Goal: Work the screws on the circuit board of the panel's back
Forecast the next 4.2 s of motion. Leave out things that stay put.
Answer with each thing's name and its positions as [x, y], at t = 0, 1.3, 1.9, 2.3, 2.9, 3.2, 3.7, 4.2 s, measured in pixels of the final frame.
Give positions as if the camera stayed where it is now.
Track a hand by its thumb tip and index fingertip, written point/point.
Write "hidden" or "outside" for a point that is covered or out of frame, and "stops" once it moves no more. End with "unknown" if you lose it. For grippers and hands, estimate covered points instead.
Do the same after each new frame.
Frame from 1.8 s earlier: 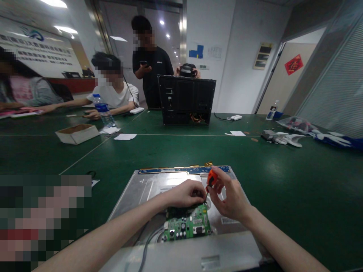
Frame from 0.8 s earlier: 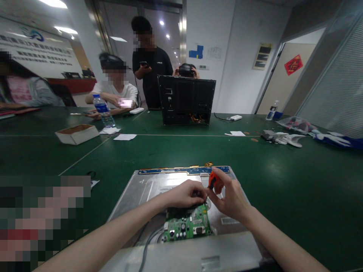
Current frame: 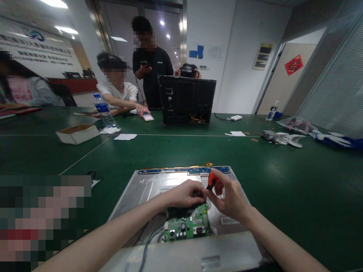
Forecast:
right hand: [209, 189]/[211, 170] [212, 189]/[211, 170] [210, 189]/[212, 169] [207, 191]/[211, 171] [208, 190]/[212, 170] [209, 187]/[211, 169] [211, 184]/[211, 169] [204, 178]/[208, 178]

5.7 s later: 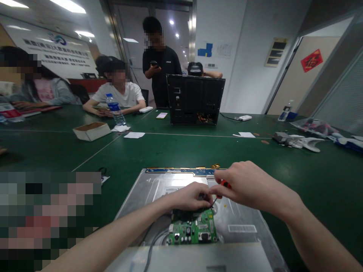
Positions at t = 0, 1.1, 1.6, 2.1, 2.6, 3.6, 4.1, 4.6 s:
right hand: [213, 188]/[223, 188] [214, 189]/[218, 181] [215, 185]/[220, 177] [222, 194]/[217, 185] [218, 189]/[214, 182] [210, 180]/[216, 178] [223, 190]/[212, 182] [209, 178]/[222, 182]

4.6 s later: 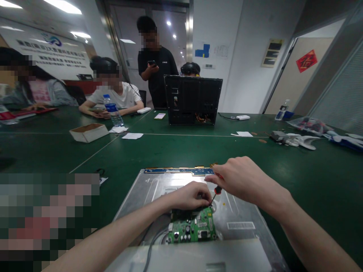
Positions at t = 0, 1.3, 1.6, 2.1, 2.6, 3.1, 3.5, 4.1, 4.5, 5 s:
right hand: [207, 176]/[220, 180] [205, 188]/[207, 181] [220, 189]/[215, 181] [213, 189]/[203, 177] [210, 181]/[217, 180] [215, 186]/[213, 181] [214, 185]/[214, 182] [215, 186]/[214, 183] [209, 194]/[217, 183] [217, 191]/[213, 183]

